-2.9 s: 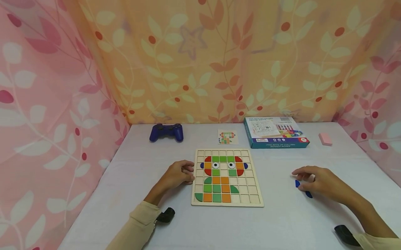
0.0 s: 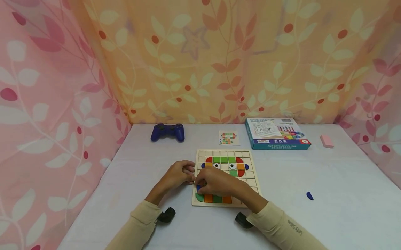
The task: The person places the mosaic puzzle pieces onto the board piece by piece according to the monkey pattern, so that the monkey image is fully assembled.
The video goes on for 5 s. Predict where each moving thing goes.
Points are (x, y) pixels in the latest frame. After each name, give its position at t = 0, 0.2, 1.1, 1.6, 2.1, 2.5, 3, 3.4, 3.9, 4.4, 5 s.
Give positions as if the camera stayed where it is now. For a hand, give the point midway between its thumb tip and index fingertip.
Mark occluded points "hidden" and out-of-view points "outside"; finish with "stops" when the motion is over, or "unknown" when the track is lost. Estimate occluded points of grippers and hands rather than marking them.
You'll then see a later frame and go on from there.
right hand: (195, 191) (195, 191) (193, 193) (195, 190) (213, 186) (247, 183) (282, 186) (299, 191) (310, 191) (305, 189) (302, 193)

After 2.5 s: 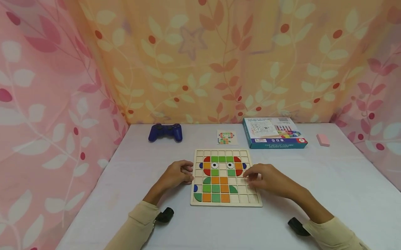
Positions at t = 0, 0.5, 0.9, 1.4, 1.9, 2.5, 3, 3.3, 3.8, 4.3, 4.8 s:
blue semicircle puzzle piece: hidden hidden hidden (306, 191) (303, 189) (301, 188) (287, 184) (268, 180) (238, 176) (216, 176) (200, 178)
right hand: (245, 182) (280, 185) (296, 189) (307, 189) (302, 187) (299, 191) (284, 187) (266, 183) (236, 179) (212, 178) (197, 180)

